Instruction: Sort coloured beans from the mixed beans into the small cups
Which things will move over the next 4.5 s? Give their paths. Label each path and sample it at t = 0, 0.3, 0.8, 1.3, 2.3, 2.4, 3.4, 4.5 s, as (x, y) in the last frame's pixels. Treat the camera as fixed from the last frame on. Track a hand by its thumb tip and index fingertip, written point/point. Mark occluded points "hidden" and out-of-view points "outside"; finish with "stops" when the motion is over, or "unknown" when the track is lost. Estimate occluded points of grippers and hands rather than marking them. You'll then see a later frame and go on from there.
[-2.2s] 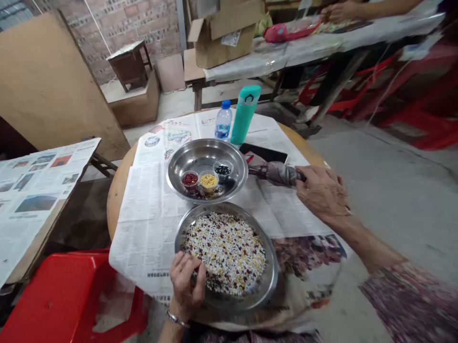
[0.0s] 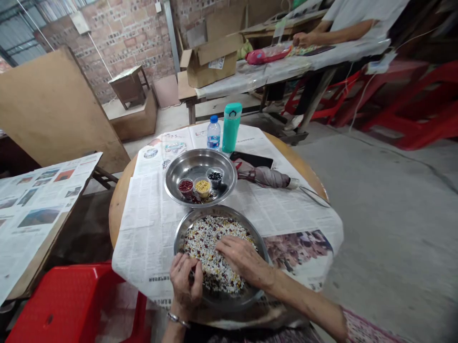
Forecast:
left hand: (196, 261)/(200, 269) (197, 262)/(201, 271) (206, 259)/(203, 242) (231, 288)/(230, 257) (245, 258)/(251, 243) (237, 251)/(244, 251) (202, 266)/(210, 264) (224, 291)/(212, 258)
right hand: (224, 247)/(219, 252) (212, 253)/(204, 254) (225, 233)/(217, 225) (245, 261)/(232, 262) (256, 248)/(244, 236) (255, 248)/(243, 237) (220, 240)/(210, 236) (240, 248)/(231, 245)

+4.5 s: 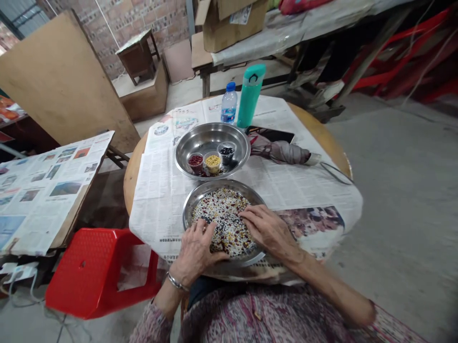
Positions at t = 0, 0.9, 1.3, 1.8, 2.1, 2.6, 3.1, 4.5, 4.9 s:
left hand: (226, 253)/(217, 226) (230, 218)/(236, 212) (247, 250)/(253, 246) (217, 215)/(216, 209) (228, 242)/(232, 229) (253, 227)/(245, 198) (231, 224)/(236, 227) (210, 234)/(212, 231) (210, 234)/(214, 235)
right hand: (245, 219)/(236, 216) (256, 219)/(245, 207) (257, 219)/(245, 207) (254, 219)/(245, 208) (253, 219)/(245, 209) (258, 218)/(250, 206) (256, 217)/(248, 206) (210, 240)/(203, 228) (228, 211)/(225, 208)

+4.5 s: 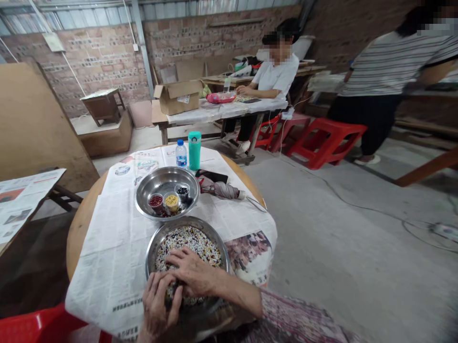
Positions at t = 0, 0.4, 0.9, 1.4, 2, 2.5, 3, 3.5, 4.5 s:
pile of mixed beans: (189, 257) (185, 267) (189, 258) (190, 257) (187, 270) (186, 265) (187, 273) (189, 263) (186, 271)
right hand: (175, 294)/(167, 279) (191, 253)/(187, 249) (186, 290)/(174, 287) (164, 274)/(157, 260) (187, 242)/(185, 239) (198, 295)/(195, 290) (188, 249)/(186, 249) (176, 301)/(164, 292) (185, 244)/(181, 242)

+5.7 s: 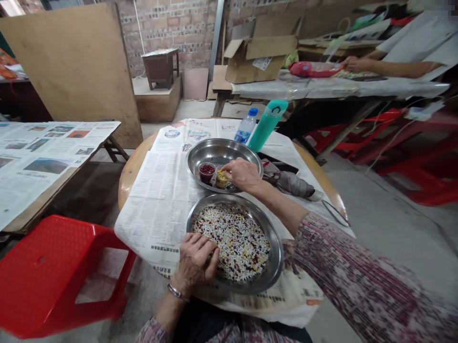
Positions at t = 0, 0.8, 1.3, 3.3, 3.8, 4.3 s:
pile of mixed beans: (231, 242) (230, 232) (235, 235) (240, 239) (229, 239) (237, 242)
left hand: (218, 249)/(218, 253) (216, 248)/(219, 248) (216, 248)/(212, 233) (239, 237)/(237, 233) (262, 242)/(262, 233) (229, 230)/(221, 213)
right hand: (226, 173)/(222, 174) (231, 258)/(226, 261) (204, 245)/(200, 235) unknown

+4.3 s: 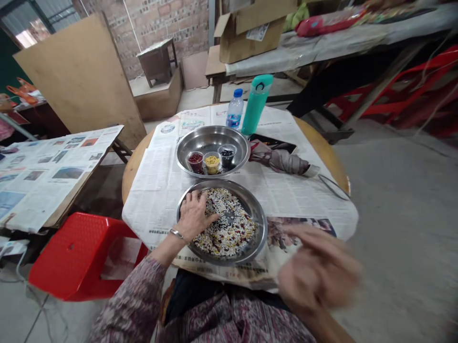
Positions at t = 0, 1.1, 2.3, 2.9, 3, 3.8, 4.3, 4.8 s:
left hand: (216, 213)/(209, 198) (219, 213)/(217, 196) (225, 219)/(231, 214) (213, 232)/(218, 233) (216, 227)/(223, 220) (228, 222)/(233, 215) (217, 207)/(222, 207) (223, 224)/(229, 218)
right hand: (273, 239)/(280, 226) (250, 229)/(248, 216) stops

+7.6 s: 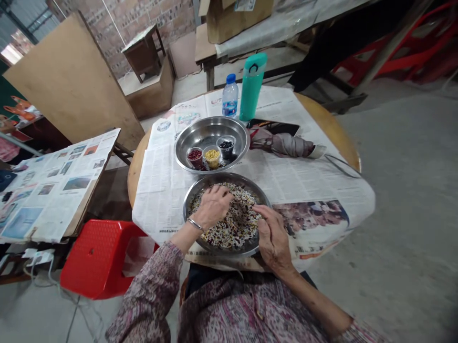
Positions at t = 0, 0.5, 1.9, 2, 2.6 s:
pile of mixed beans: (228, 216) (221, 208) (226, 217) (226, 217) (225, 213)
left hand: (229, 203)/(232, 202) (242, 227)/(246, 224) (235, 198)/(226, 184) (246, 202)/(236, 186) (214, 220)/(217, 224)

